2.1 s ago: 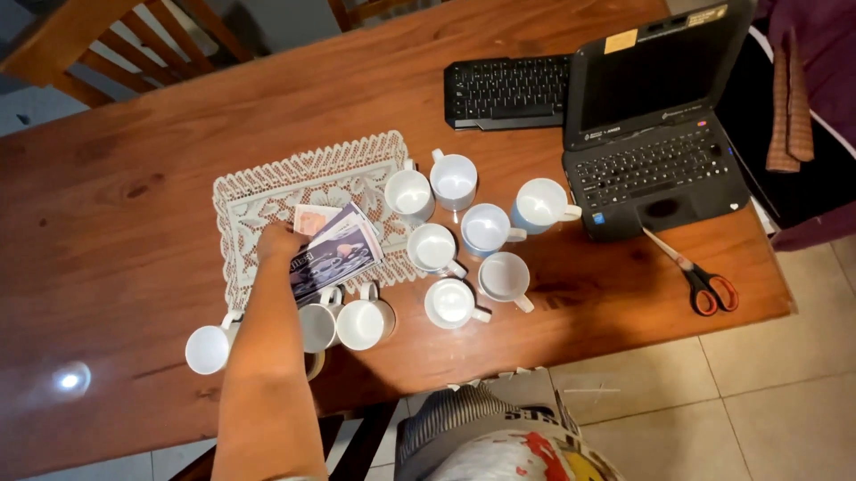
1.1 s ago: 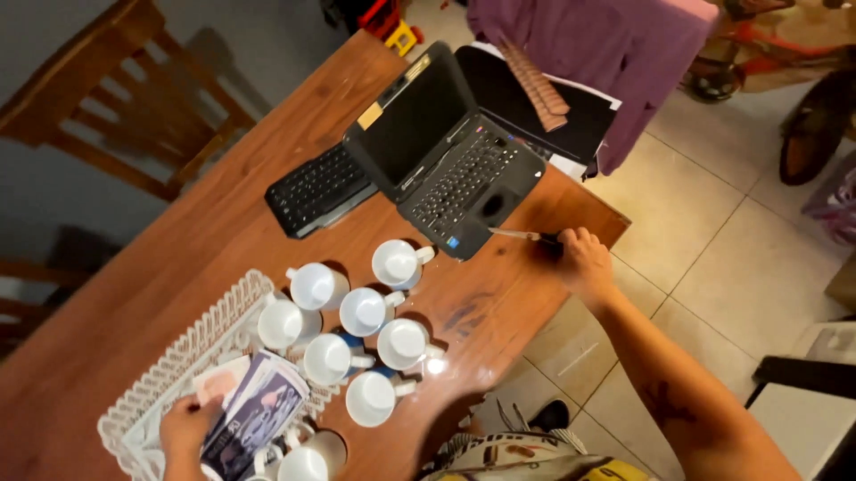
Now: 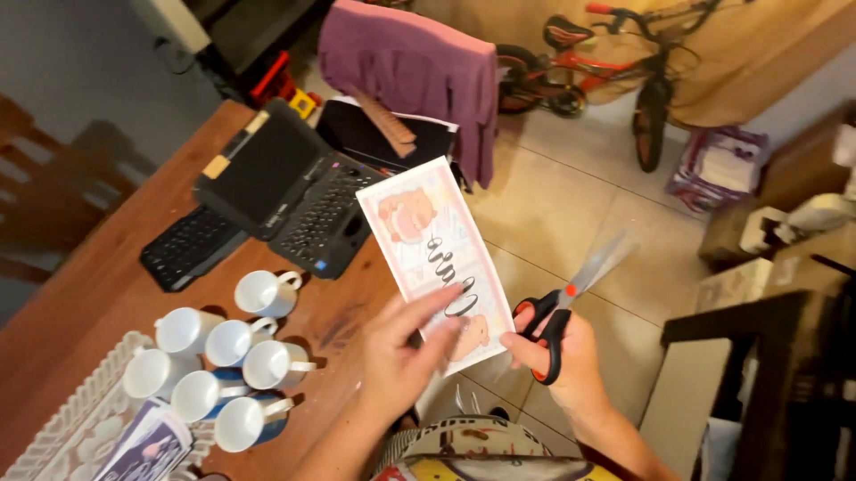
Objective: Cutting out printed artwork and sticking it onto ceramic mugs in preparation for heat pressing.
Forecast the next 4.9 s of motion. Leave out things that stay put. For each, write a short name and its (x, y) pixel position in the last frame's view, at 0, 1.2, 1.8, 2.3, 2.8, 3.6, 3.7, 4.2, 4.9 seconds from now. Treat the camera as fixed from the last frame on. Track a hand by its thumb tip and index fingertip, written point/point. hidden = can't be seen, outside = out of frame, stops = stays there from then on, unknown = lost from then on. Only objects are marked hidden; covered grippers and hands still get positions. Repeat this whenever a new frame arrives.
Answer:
pink capybara printed sheet: (436, 265) (491, 247) (489, 248) (487, 249) (489, 248) (491, 246) (491, 247) (494, 250) (498, 258)
black and red scissors: (567, 297) (583, 405) (583, 407) (584, 408) (582, 404) (582, 406) (581, 406) (580, 403) (571, 391)
left hand: (457, 323)/(455, 293) (532, 350)/(521, 293) (532, 355)/(519, 299) (532, 355)/(518, 300) (533, 355)/(517, 297) (532, 352)/(520, 297) (531, 352)/(519, 297) (535, 357)/(519, 300) (539, 360)/(520, 301)
right hand: (502, 338)/(520, 332) (568, 461)/(583, 444) (568, 463)/(585, 448) (570, 467)/(584, 448) (567, 459)/(585, 445) (567, 464)/(583, 447) (567, 464)/(583, 446) (565, 456)/(587, 445) (558, 442)/(601, 447)

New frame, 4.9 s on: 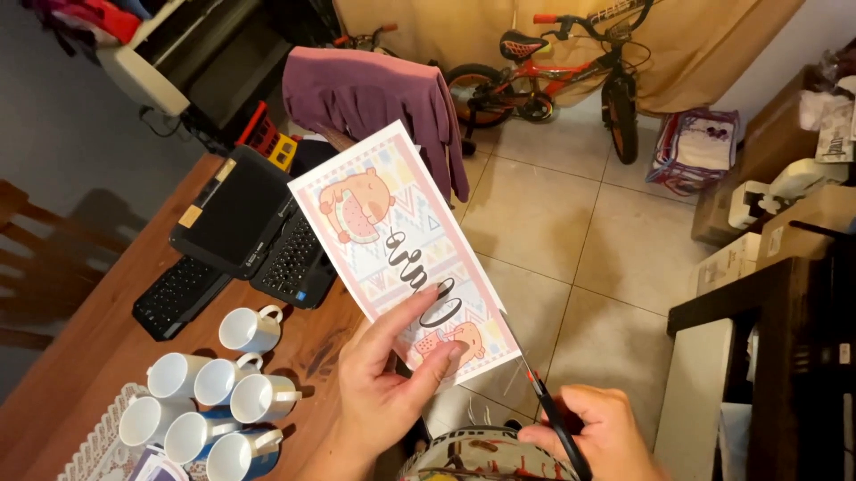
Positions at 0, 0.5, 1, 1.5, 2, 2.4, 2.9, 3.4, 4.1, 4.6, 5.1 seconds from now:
pink capybara printed sheet: (405, 258) (430, 280) (434, 282) (448, 294) (437, 308) (450, 323) (448, 326) (458, 336) (471, 353) (486, 366) (496, 370)
black and red scissors: (536, 383) (541, 388) (543, 389) (547, 393) (544, 390) (549, 392) (549, 392) (555, 399) (556, 396) (560, 393) (564, 391)
left hand: (454, 347)/(429, 295) (473, 373)/(449, 318) (473, 373)/(451, 321) (488, 385)/(468, 332) (444, 346)/(424, 297) (459, 360)/(436, 310) (460, 358)/(438, 308) (468, 369)/(444, 318) (478, 381)/(456, 327) (491, 389)/(472, 335) (501, 394)/(483, 340)
right hand: (519, 433)/(562, 433) (519, 428)/(550, 429) (524, 413)/(564, 430) (524, 411)/(544, 421) (523, 412)/(544, 422) (521, 410)/(548, 421) (523, 402)/(571, 423) (523, 415)/(550, 423) (540, 417)/(551, 419) (534, 406)/(552, 416) (532, 407)/(558, 412)

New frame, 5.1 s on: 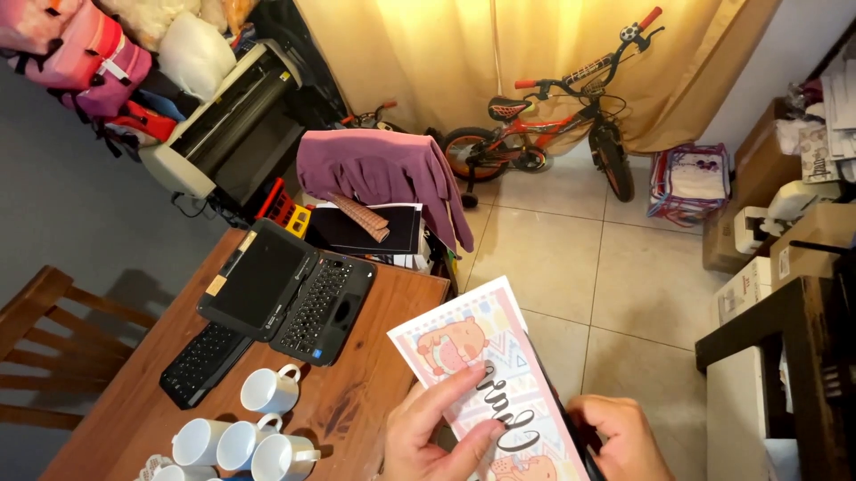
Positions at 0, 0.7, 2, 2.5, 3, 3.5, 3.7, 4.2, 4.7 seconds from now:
pink capybara printed sheet: (492, 398) (501, 398) (513, 398) (516, 397) (453, 337) (334, 370) (332, 371) (339, 381) (335, 392)
black and red scissors: (571, 424) (572, 415) (576, 409) (621, 313) (635, 284) (529, 377) (521, 383) stops
left hand: (499, 421)/(478, 370) (508, 423)/(490, 373) (517, 427)/(505, 376) (509, 420)/(512, 366) (514, 420)/(514, 348) (434, 326)/(458, 294) (434, 328)/(462, 299) (445, 335)/(442, 290) (443, 334)/(448, 294)
right hand: (542, 442)/(568, 446) (543, 430)/(555, 431) (548, 413)/(547, 414) (579, 347)/(579, 382) (564, 317)/(569, 332) (513, 442)/(514, 430) (509, 446)/(519, 438) (502, 445)/(517, 437) (494, 442)/(518, 432)

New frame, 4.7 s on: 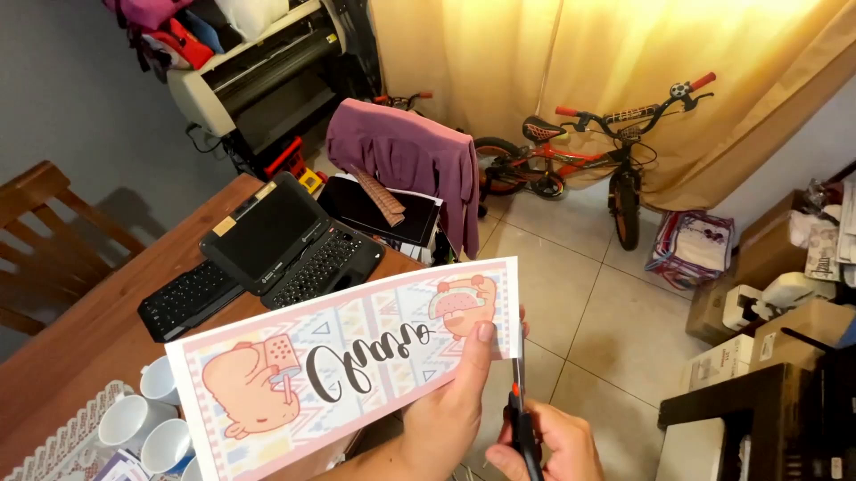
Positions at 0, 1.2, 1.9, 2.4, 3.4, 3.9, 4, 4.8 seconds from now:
pink capybara printed sheet: (358, 361) (362, 351) (373, 351) (382, 357) (404, 375) (483, 297) (493, 287) (448, 296)
black and red scissors: (516, 397) (514, 390) (520, 386) (525, 386) (543, 395) (649, 363) (619, 382) (533, 435)
left hand: (483, 330)/(490, 292) (490, 321)/(506, 293) (500, 328)/(517, 302) (506, 333)/(537, 324) (517, 363)/(510, 323) (533, 389)/(542, 375) (529, 372)/(543, 373) (475, 348)/(485, 330)
right hand: (485, 449)/(510, 444) (486, 435)/(513, 435) (488, 432)/(519, 438) (496, 428)/(522, 437) (509, 427)/(524, 436) (569, 391)/(575, 394) (545, 401)/(552, 405) outside

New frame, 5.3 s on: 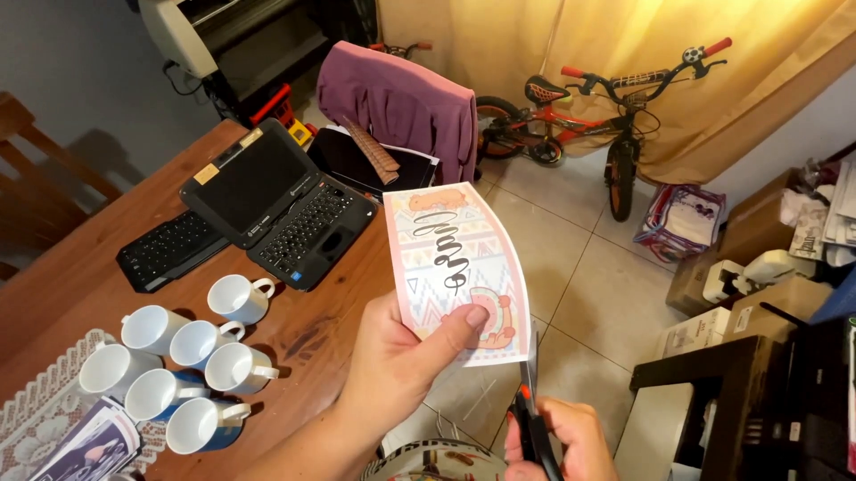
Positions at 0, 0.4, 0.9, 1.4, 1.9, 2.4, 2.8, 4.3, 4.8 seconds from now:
pink capybara printed sheet: (457, 267) (456, 264) (456, 258) (457, 255) (457, 249) (415, 229) (418, 249) (372, 254) (443, 284)
black and red scissors: (526, 398) (524, 398) (525, 390) (524, 383) (521, 381) (515, 384) (514, 393) (492, 402) (522, 402)
left hand: (480, 315)/(491, 302) (473, 312)/(483, 303) (477, 308)/(486, 301) (478, 304)/(488, 306) (479, 301)/(489, 300) (443, 282)/(399, 229) (456, 313)/(410, 250) (426, 313)/(399, 268) (477, 337)/(465, 288)
right hand: (506, 466)/(516, 453) (504, 468)/(515, 454) (503, 451)/(517, 448) (498, 436)/(523, 439) (493, 431)/(522, 434) (495, 421)/(517, 435) (489, 432)/(528, 442) (474, 427)/(523, 449) (491, 428)/(520, 436)

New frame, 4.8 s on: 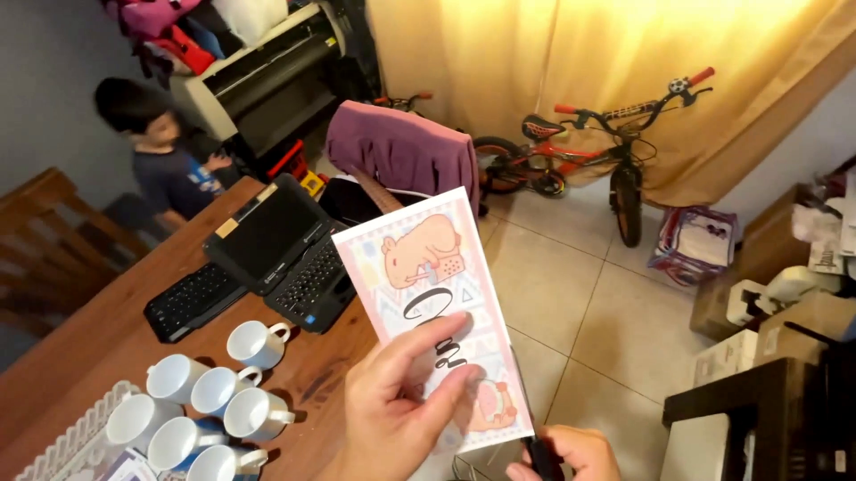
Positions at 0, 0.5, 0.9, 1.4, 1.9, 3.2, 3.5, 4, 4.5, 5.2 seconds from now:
pink capybara printed sheet: (437, 321) (437, 320) (443, 321) (456, 335) (468, 345) (476, 370) (475, 372) (456, 370) (453, 385) (467, 394)
black and red scissors: (532, 436) (534, 434) (536, 438) (546, 451) (554, 455) (560, 462) (558, 457) (542, 449) (535, 442) (543, 445)
left hand: (472, 369)/(457, 323) (472, 367)/(455, 323) (478, 372)/(460, 326) (492, 383)/(476, 336) (502, 394)/(490, 348) (507, 416)/(496, 368) (504, 416)/(492, 367) (478, 400)/(463, 347) (453, 378)/(443, 330) (474, 387)/(458, 338)
right hand: (503, 465)/(534, 472) (510, 457)/(538, 472) (509, 457)/(524, 463) (507, 448)/(517, 448) (510, 435)/(522, 459) (510, 461)/(511, 431) (509, 453)/(512, 435) (500, 451)/(503, 445) (487, 453)/(492, 437) (485, 461)/(494, 438)

